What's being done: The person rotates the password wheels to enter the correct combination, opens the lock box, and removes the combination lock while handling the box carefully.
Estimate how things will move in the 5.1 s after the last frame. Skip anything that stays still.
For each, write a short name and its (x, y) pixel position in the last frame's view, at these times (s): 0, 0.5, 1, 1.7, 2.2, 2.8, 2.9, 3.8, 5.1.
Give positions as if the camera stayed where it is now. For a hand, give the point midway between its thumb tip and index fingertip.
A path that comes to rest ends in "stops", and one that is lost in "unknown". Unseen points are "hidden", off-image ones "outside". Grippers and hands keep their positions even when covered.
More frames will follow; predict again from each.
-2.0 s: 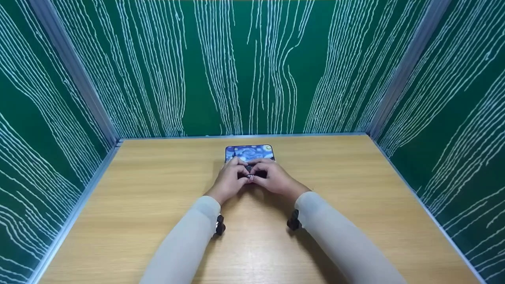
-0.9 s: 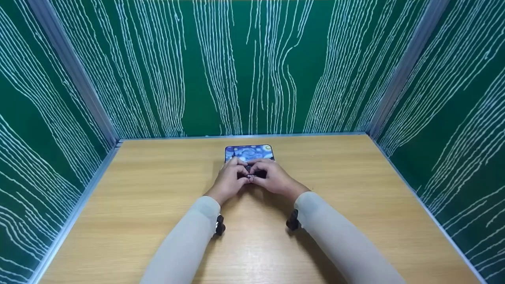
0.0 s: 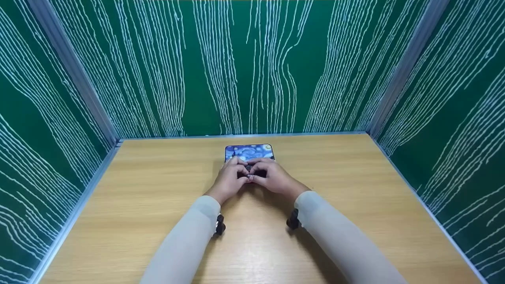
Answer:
right hand: (259, 175) (262, 175) (262, 175) (262, 175) (265, 173) (264, 174) (264, 174) (262, 174) (269, 180)

